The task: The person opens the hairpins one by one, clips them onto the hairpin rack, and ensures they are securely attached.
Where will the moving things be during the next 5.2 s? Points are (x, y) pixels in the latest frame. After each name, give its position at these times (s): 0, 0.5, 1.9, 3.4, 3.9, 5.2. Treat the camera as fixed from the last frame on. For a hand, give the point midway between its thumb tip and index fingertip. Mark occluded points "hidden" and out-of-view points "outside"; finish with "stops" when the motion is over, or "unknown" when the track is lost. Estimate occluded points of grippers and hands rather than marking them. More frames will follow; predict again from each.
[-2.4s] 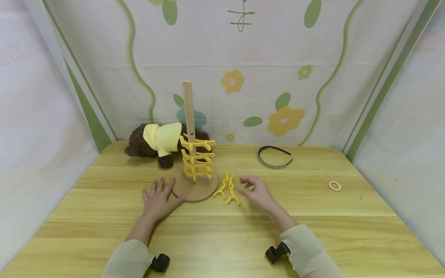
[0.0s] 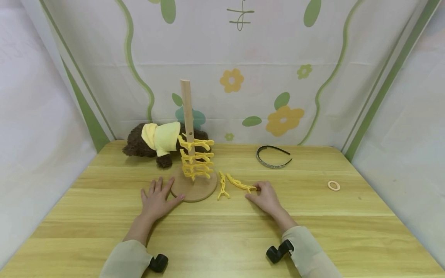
yellow plastic hair clip: (240, 184) (248, 183) (238, 137) (196, 131) stops
right hand: (250, 193) (259, 187) (253, 139) (204, 130) (207, 129) (227, 188)

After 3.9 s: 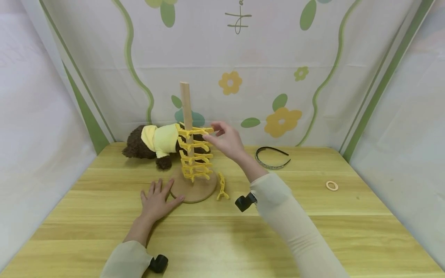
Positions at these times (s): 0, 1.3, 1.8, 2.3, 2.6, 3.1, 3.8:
yellow plastic hair clip: (222, 186) (222, 186) (222, 186) (227, 184) (229, 184) (230, 183) (248, 174)
right hand: (206, 130) (226, 189) (224, 196) (233, 192) (233, 192) (236, 193) (254, 177)

